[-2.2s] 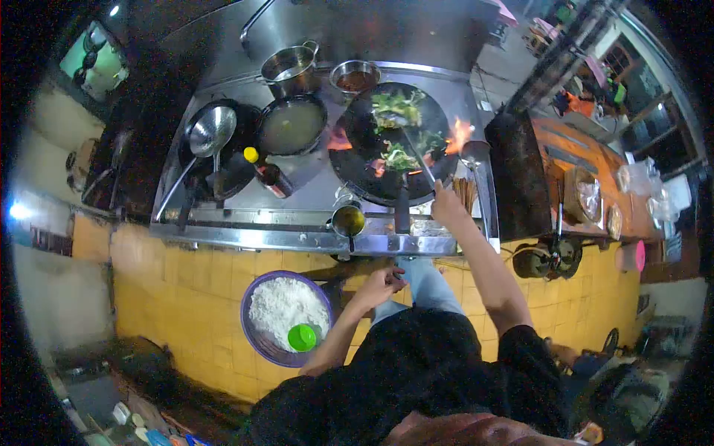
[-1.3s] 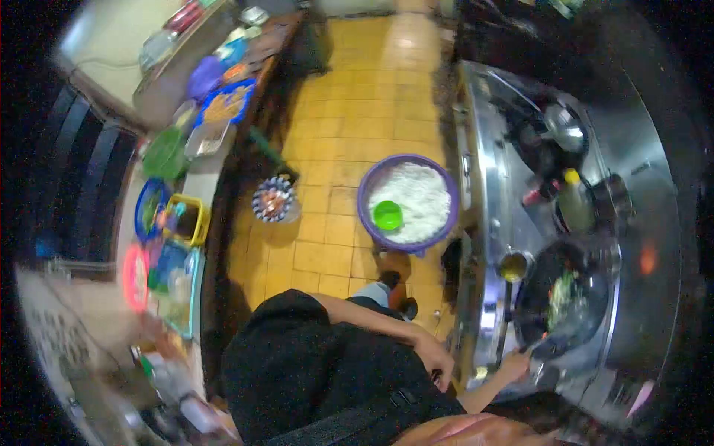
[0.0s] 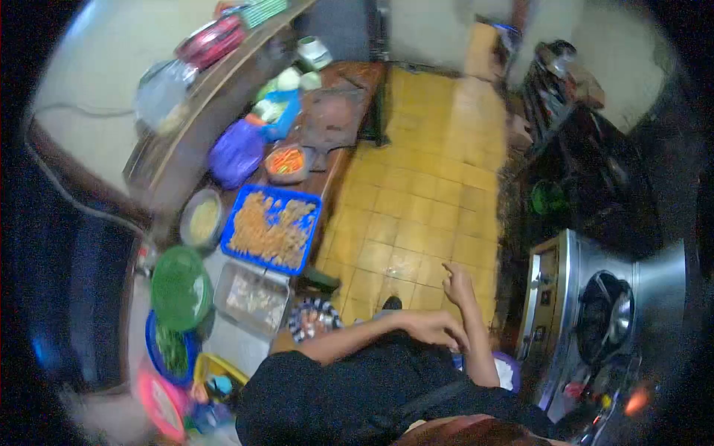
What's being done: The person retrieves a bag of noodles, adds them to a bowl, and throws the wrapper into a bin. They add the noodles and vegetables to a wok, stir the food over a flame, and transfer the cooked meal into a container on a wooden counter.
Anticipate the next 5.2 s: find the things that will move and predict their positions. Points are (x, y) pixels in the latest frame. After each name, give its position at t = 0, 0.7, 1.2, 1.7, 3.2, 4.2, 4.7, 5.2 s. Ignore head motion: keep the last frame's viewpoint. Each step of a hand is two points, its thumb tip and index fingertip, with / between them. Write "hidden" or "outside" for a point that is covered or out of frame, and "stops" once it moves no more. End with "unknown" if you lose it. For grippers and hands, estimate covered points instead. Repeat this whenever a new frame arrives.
clear printed noodle packet: hidden hidden hidden hidden (555, 40) (515, 48) (496, 94) (448, 181)
left hand: (456, 347)/(464, 346) (484, 84)/(485, 84) (512, 61)/(512, 66) (509, 41)/(509, 44) (552, 37)/(560, 43) (515, 50)/(516, 49) (496, 99)/(493, 95) (440, 192)/(434, 196)
right hand: (448, 275)/(445, 263) (488, 235)/(489, 237) (520, 131)/(521, 134) (554, 62)/(558, 61) (557, 40)/(557, 43) (514, 48)/(514, 48) (486, 97)/(488, 97) (428, 194)/(428, 195)

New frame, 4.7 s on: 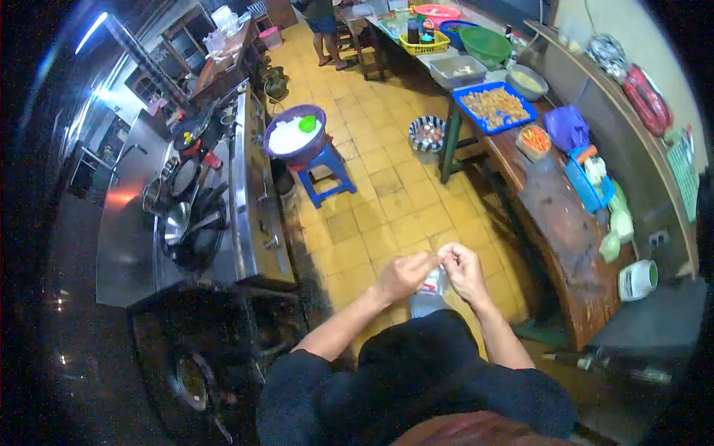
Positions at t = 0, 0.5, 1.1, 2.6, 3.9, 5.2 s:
clear printed noodle packet: (431, 283) (412, 101) (428, 39) (481, 33) hidden (409, 121)
left hand: (426, 267)/(434, 260) (412, 95)/(412, 86) (425, 37)/(430, 33) (476, 23)/(474, 23) (396, 113)/(397, 115) (406, 124)/(405, 119)
right hand: (442, 251)/(439, 259) (416, 80)/(416, 83) (434, 32)/(433, 35) (481, 28)/(477, 34) (490, 62)/(491, 55) (511, 58)/(510, 51)

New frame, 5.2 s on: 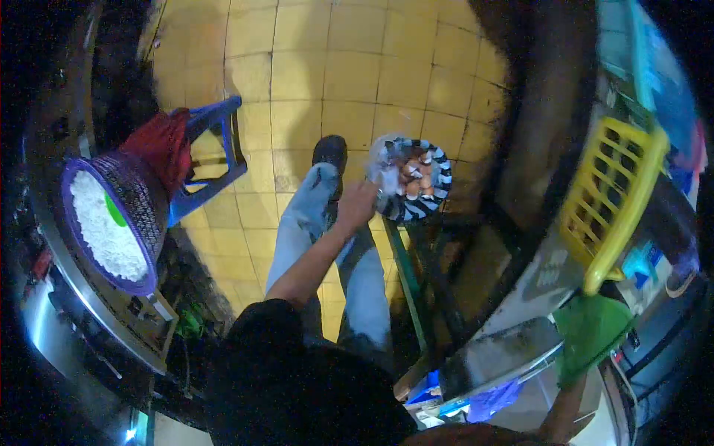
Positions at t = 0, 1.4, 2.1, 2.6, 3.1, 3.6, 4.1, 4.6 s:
clear printed noodle packet: (385, 173) hidden (405, 209) stops
handful of white flat noodles: hidden (581, 322) (582, 329) (583, 294) (585, 302) (586, 337) (577, 308) (597, 366)
left hand: (368, 196)/(376, 174) (280, 279)/(284, 273) (267, 291)/(258, 283) (275, 311)/(263, 293) (261, 310)/(256, 302) (271, 302)/(262, 293) (281, 293)/(275, 277) (273, 281)/(267, 265)
right hand: (577, 356)/(597, 344) (587, 325)/(588, 316) (586, 326)/(590, 315) (579, 296)/(585, 288) (572, 298)/(575, 289) (593, 335)/(597, 325) (589, 305)/(596, 297) (592, 376)/(613, 349)

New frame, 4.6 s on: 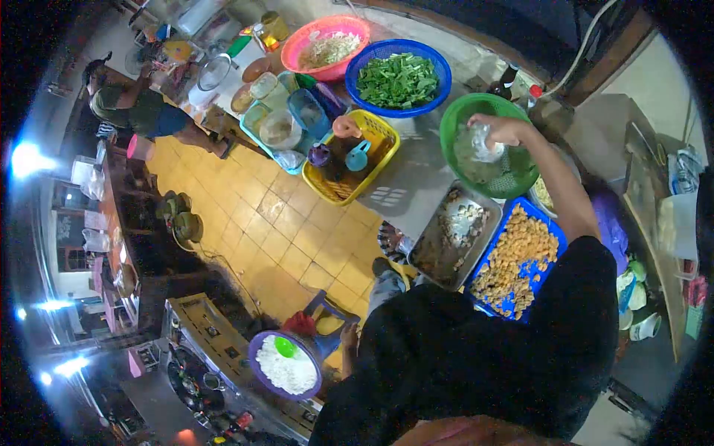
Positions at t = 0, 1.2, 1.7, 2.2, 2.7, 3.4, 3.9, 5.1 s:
handful of white flat noodles: (483, 143) (478, 150) (478, 150) (498, 139) (522, 129) (564, 108) (477, 88) (129, 385)
left hand: (360, 321)/(355, 318) (354, 319)/(353, 318) (358, 330)/(359, 331) (352, 308)/(348, 305) (470, 182)/(464, 159) (504, 162)/(499, 161) (446, 120)/(456, 125) (188, 363)/(189, 358)
right hand: (488, 148)/(470, 126) (472, 143)/(468, 136) (482, 162)/(473, 132) (501, 136)/(503, 119) (531, 124)/(531, 107) (576, 96)/(566, 81) (462, 64)/(455, 44) (132, 391)/(126, 390)

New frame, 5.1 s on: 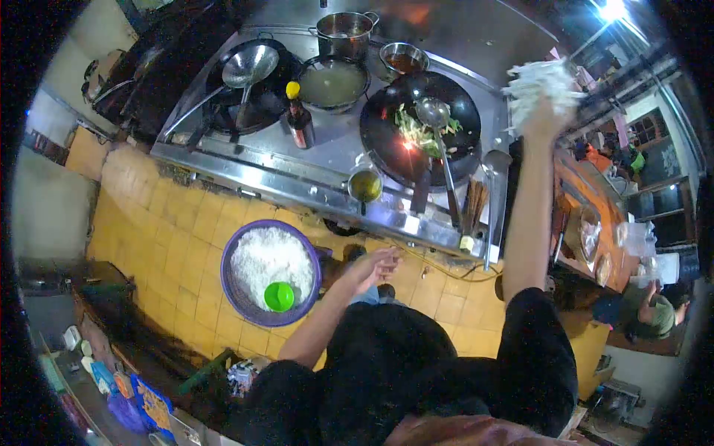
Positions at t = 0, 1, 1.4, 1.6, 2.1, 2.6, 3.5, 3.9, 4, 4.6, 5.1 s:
long metal ladle: (442, 147) (442, 147) (442, 147) (442, 147) (442, 147) hidden hidden hidden hidden (452, 161) (471, 160)
handful of white flat noodles: (541, 91) (427, 115) (427, 115) (427, 115) (427, 115) (427, 115) (427, 115) (427, 115) (427, 115) (427, 115) (440, 125)
right hand: (529, 87)/(547, 77) (470, 54)/(474, 55) (438, 103)/(446, 96) (449, 98)/(454, 91) (474, 121)/(470, 111) (332, 89)/(331, 79) (321, 83)/(323, 84) (326, 87)/(324, 87) (332, 86)/(332, 86) (466, 196)/(464, 195) (511, 198)/(510, 190)

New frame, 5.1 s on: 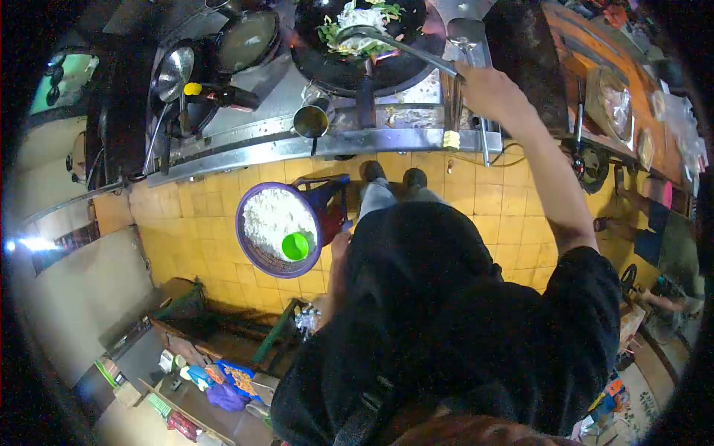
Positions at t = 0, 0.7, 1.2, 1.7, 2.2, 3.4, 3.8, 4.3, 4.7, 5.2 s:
long metal ladle: (399, 47) (394, 43) (404, 43) (400, 29) (379, 40) (391, 56) (406, 41) (405, 39) (389, 42) (388, 57)
black wok with handle: (361, 29) (361, 29) (361, 29) (361, 29) (361, 29) (360, 29) (359, 34) (358, 15) (358, 12) (361, 41)
handful of white flat noodles: (359, 22) (345, 12) (356, 21) (354, 25) (375, 23) (361, 20) (360, 9) (362, 22) (345, 28) (349, 42)
left hand: (348, 227)/(348, 225) (344, 197)/(346, 200) (350, 207)/(346, 204) (341, 178)/(342, 177) (339, 164)/(340, 161) (397, 121)/(399, 123) (397, 134)/(398, 136) (378, 94)/(375, 95) (377, 96)/(375, 97) (383, 85)/(383, 95)
right hand: (460, 78)/(458, 67) (445, 78)/(446, 69) (452, 92)/(455, 83) (435, 75)/(435, 66) (428, 72)/(427, 59) (471, 121)/(461, 90) (486, 115)/(476, 84) (443, 86)/(445, 61) (432, 95)/(430, 76) (461, 107)/(456, 81)

